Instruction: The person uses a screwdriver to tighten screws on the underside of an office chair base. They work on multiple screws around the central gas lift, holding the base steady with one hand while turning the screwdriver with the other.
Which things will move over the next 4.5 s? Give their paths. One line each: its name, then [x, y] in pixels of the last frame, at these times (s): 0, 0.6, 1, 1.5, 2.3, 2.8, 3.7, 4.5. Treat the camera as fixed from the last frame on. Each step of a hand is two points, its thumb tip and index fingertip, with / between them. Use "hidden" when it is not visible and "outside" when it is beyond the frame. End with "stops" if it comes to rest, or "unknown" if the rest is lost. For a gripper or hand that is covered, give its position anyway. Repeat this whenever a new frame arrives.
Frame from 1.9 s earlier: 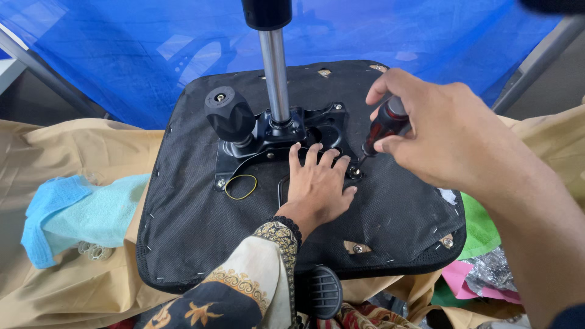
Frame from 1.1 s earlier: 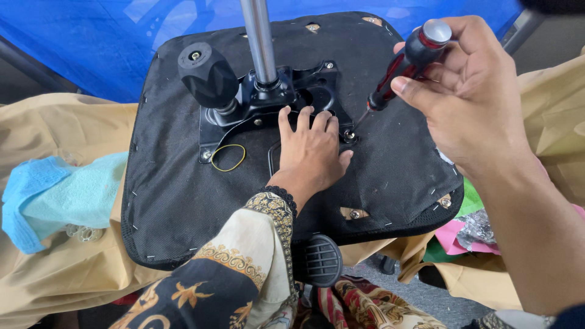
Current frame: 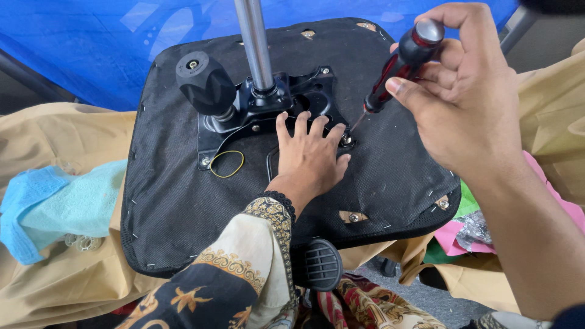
red and black screwdriver: [390, 79] [387, 81] [379, 77] [382, 80] [381, 81] [373, 81] [381, 80] [379, 84]
right hand: [395, 85]/[428, 29] [389, 84]/[418, 30] [390, 56]/[387, 17] [401, 49]/[401, 9] [404, 43]/[393, 13] [386, 45]/outside [404, 38]/[394, 6] [385, 42]/[390, 9]

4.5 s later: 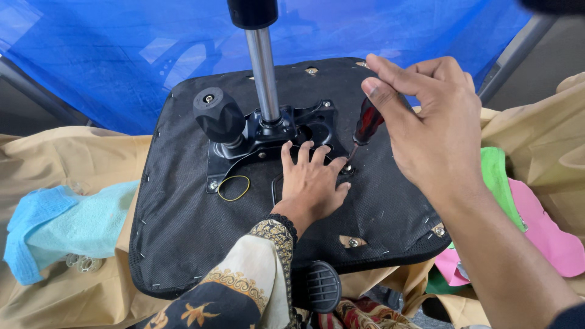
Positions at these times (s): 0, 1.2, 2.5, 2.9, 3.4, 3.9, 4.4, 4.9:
left hand: [346, 187]/[342, 161] [346, 186]/[342, 161] [346, 188]/[342, 162] [347, 187]/[343, 161] [347, 187]/[343, 160] [347, 187]/[343, 161] [347, 187]/[334, 153] [347, 186]/[333, 153]
right hand: [373, 87]/[377, 60] [372, 90]/[376, 65] [362, 87]/[369, 63] [379, 94]/[370, 65] [365, 99]/[366, 58] [367, 95]/[373, 65] [392, 92]/[379, 67] [391, 89]/[372, 67]

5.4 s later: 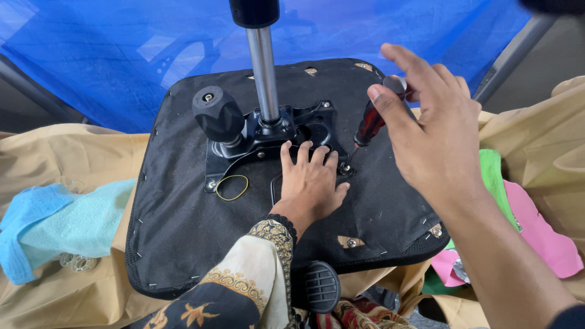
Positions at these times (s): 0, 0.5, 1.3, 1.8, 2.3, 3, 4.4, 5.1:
red and black screwdriver: [371, 122] [369, 119] [373, 120] [375, 127] [369, 125] [370, 134] [363, 122] [372, 127]
right hand: [376, 94]/[386, 52] [381, 95]/[381, 65] [397, 102]/[376, 76] [367, 112]/[403, 99] [377, 125]/[376, 102] [372, 127]/[385, 115] [350, 144]/[370, 94] [381, 138]/[362, 96]

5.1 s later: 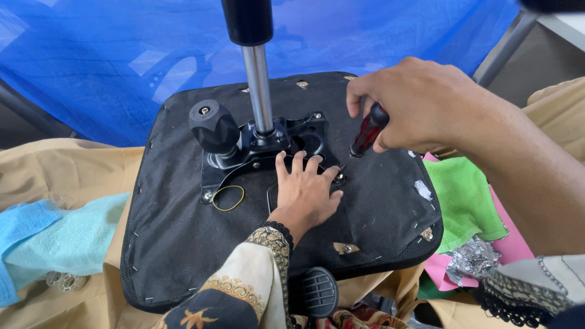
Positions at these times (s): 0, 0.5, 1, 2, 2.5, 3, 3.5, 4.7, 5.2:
right hand: [374, 148]/[355, 109] [351, 130]/[392, 130] [372, 142]/[351, 120] [379, 146]/[350, 106] [359, 132]/[410, 136] [358, 142]/[361, 101] [336, 131]/[382, 106] [361, 145]/[367, 114] [352, 133]/[397, 135]

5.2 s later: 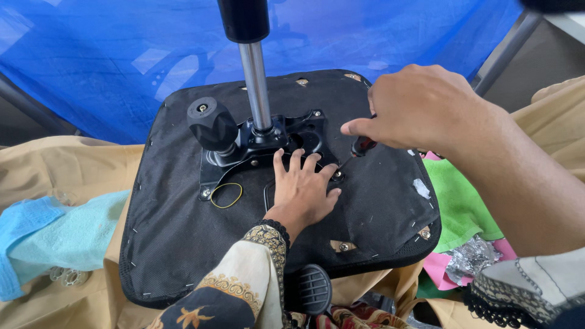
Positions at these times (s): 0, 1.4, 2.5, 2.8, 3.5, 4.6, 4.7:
red and black screwdriver: [363, 143] [362, 136] [365, 130] [360, 133] [360, 131] [368, 138] [366, 142]
right hand: [350, 131]/[395, 132] [358, 157]/[351, 120] [367, 144]/[367, 106] [351, 149]/[343, 109] [359, 146]/[351, 121] [368, 154]/[362, 124] [374, 159]/[359, 138]

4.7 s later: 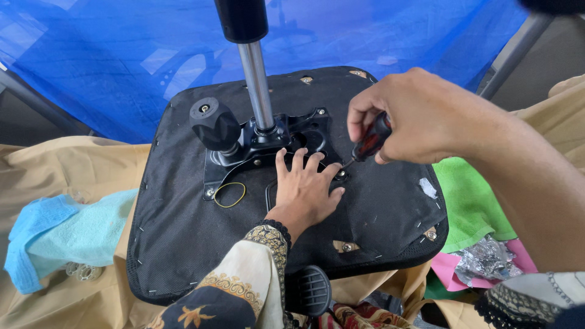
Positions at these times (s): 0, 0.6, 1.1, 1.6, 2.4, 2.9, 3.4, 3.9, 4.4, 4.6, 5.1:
red and black screwdriver: [369, 142] [369, 139] [382, 135] [378, 141] [372, 139] [370, 137] [377, 142] [361, 135] [380, 137] [374, 144] [361, 128]
right hand: [377, 159]/[362, 137] [360, 149]/[379, 127] [412, 133]/[378, 111] [379, 126]/[386, 112] [357, 113]/[404, 121] [380, 148]/[366, 132] [375, 122]/[403, 126] [353, 151]/[355, 125] [371, 153]/[402, 140] [368, 131]/[387, 128] [356, 141]/[367, 118]

